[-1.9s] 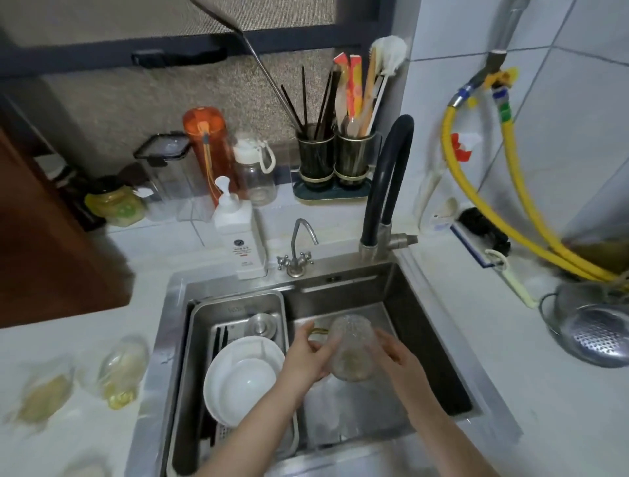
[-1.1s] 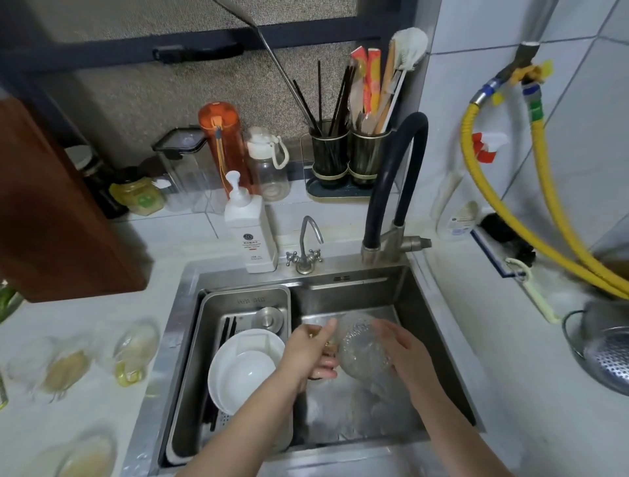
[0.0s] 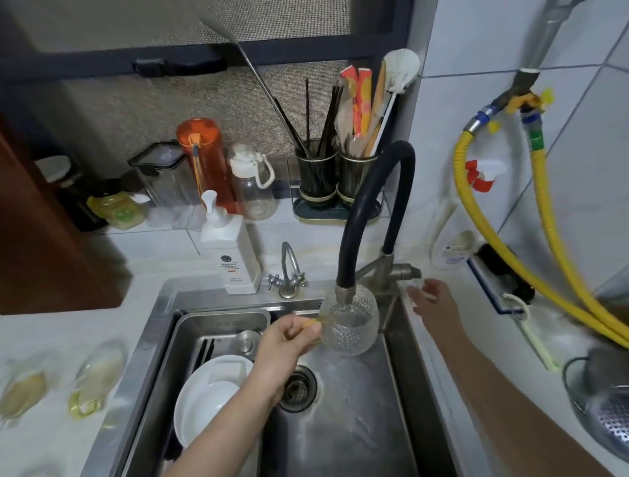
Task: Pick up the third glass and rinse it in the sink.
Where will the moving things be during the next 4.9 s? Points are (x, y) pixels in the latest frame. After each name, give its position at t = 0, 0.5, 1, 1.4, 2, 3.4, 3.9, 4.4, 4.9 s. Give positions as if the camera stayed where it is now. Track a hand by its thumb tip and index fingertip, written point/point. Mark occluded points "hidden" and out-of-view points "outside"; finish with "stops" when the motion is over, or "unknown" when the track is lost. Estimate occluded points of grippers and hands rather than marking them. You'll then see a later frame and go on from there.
textured glass mug with gold handle: (349, 321) (344, 319) (347, 324) (339, 328) (327, 326) (333, 334) (324, 328) (320, 326) (335, 337)
left hand: (319, 328)/(319, 329) (313, 325)/(312, 327) (315, 330)/(315, 332) (311, 333)/(310, 336) (320, 314)/(311, 306) (326, 312)/(337, 321) (314, 303)/(334, 321) (309, 297)/(332, 322) (336, 312)/(325, 302)
right hand: (408, 286)/(420, 281) (414, 270)/(413, 280) (420, 278)/(418, 274) (398, 286)/(404, 271) (332, 319)/(326, 321) (314, 325)/(303, 320) (308, 341)/(297, 314) (318, 340)/(312, 337) (339, 326)/(332, 329)

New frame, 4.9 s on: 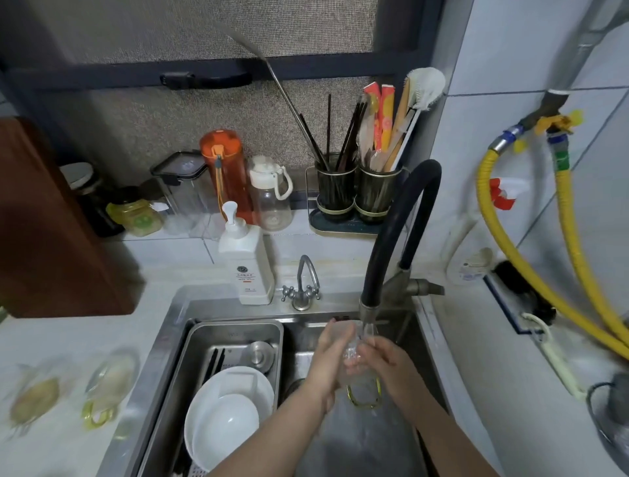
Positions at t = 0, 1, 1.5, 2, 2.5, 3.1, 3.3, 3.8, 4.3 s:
textured glass mug with gold handle: (355, 354) (350, 350) (345, 352) (349, 345) (351, 349) (338, 348) (340, 350) (370, 346) (341, 353)
left hand: (356, 328)/(343, 317) (344, 319)/(348, 318) (337, 322)/(345, 326) (330, 315)/(343, 335) (333, 323)/(348, 344) (338, 319)/(336, 319) (356, 334)/(324, 323) (347, 326)/(353, 323) (340, 324)/(341, 333)
right hand: (359, 344)/(351, 346) (361, 328)/(349, 335) (345, 337)/(331, 340) (331, 356)/(338, 371) (330, 358)/(327, 342) (345, 339)/(336, 341) (356, 328)/(345, 344) (366, 349)/(356, 355) (329, 364)/(323, 363)

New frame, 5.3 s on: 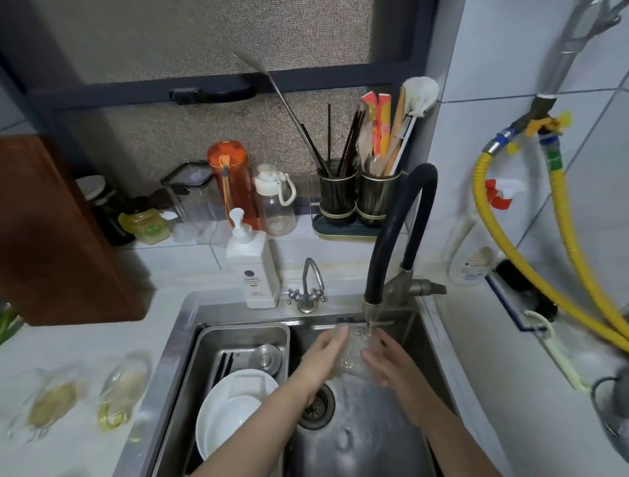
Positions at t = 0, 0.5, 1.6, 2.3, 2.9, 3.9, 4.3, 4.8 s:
textured glass mug with gold handle: (356, 352) (371, 357) (380, 339) (361, 358) (333, 394) (310, 429) (333, 444) (299, 460)
left hand: (350, 325)/(346, 328) (369, 314)/(355, 335) (397, 361)/(371, 319) (372, 376)/(350, 334) (330, 385)/(321, 363) (294, 392)/(312, 397) (306, 415)/(318, 406) (267, 441)/(273, 438)
right hand: (359, 352)/(361, 326) (371, 335)/(375, 312) (419, 309)/(429, 290) (398, 340)/(398, 316) (337, 399)/(349, 373) (331, 416)/(334, 401) (360, 420)/(354, 410) (321, 439)/(324, 420)

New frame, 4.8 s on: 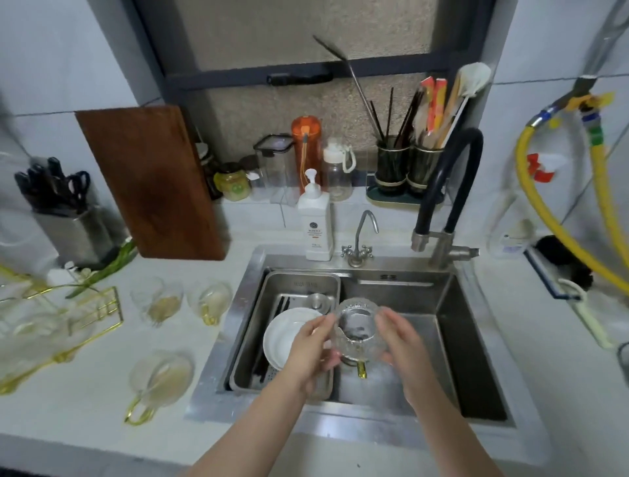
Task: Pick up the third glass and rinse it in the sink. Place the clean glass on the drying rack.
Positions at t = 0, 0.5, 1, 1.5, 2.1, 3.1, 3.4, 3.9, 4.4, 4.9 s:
textured glass mug with gold handle: (358, 330) (210, 307) (74, 334) (88, 317) (108, 320) (84, 323) (83, 328) (62, 364) (25, 393) outside
gold wire cup drying rack: (57, 325) (57, 325) (57, 325) (57, 325) (57, 325) (74, 315) (77, 314) (80, 327) (89, 344) (71, 345)
left hand: (336, 315)/(337, 320) (159, 304)/(176, 302) outside/(10, 344) (25, 325)/(37, 318) (58, 327)/(61, 326) outside outside outside (8, 305)/outside outside/(6, 274)
right hand: (376, 316)/(378, 306) (202, 301)/(208, 291) (34, 328)/(44, 319) (66, 297)/(81, 294) (91, 299)/(105, 298) (6, 277)/(15, 268) (9, 280)/(13, 274) (10, 300)/(10, 292) (51, 312)/(63, 297) (19, 342)/(18, 337)

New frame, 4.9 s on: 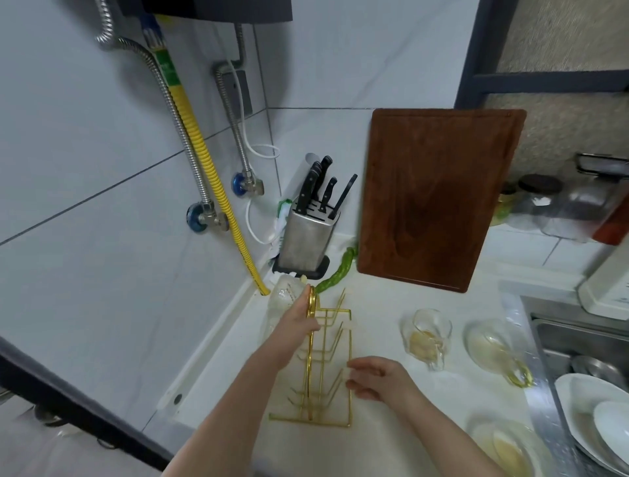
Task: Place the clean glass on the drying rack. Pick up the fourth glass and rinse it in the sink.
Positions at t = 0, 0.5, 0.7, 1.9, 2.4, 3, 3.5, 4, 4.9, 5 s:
textured glass mug with gold handle: (282, 404) (243, 379) (228, 370) (252, 333) (252, 333) (252, 333) hidden hidden hidden hidden
textured glass mug with gold handle: (507, 450) (507, 450) (507, 450) (507, 450) (507, 450) (548, 437) outside outside outside outside
gold wire cup drying rack: (316, 366) (300, 369) (296, 380) (307, 352) (307, 352) (307, 352) (307, 352) (307, 352) hidden hidden
left hand: (317, 327)/(310, 284) (297, 334)/(306, 293) (289, 346)/(303, 303) (350, 335)/(344, 302) (489, 452)/(480, 422) (548, 434)/(526, 407) outside outside outside outside
right hand: (353, 376)/(347, 368) (334, 340)/(331, 327) (329, 359)/(325, 353) (439, 378)/(437, 364) (557, 473)/(550, 433) outside/(559, 415) outside outside outside outside

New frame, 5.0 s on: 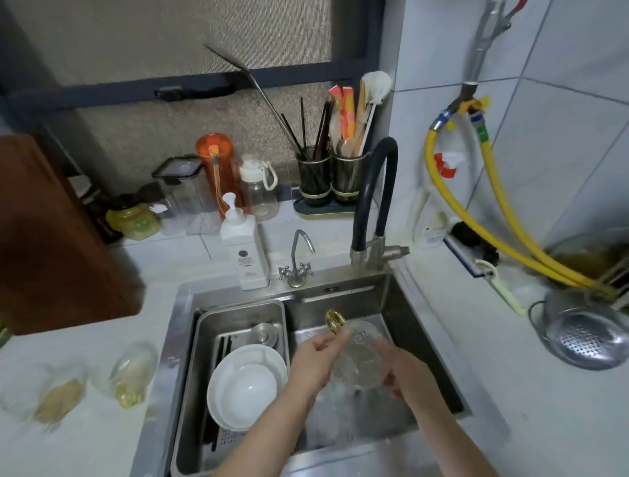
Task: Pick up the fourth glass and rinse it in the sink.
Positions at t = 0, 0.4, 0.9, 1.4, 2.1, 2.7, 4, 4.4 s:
textured glass mug with gold handle: (360, 355) (355, 342) (356, 321) (360, 305) (362, 309) (355, 303) (353, 321) (346, 302)
left hand: (350, 327)/(345, 347) (338, 331)/(340, 329) (331, 304)/(330, 312) (331, 300)/(333, 305) (346, 298)/(343, 295) (337, 292)/(335, 291) (337, 317)/(335, 305) (331, 296)/(330, 283)
right hand: (377, 341)/(374, 366) (366, 334)/(366, 328) (366, 332)/(371, 299) (399, 253)/(406, 248) (405, 256)/(405, 260) (391, 262)/(391, 265) (355, 327)/(358, 299) (350, 306)/(351, 281)

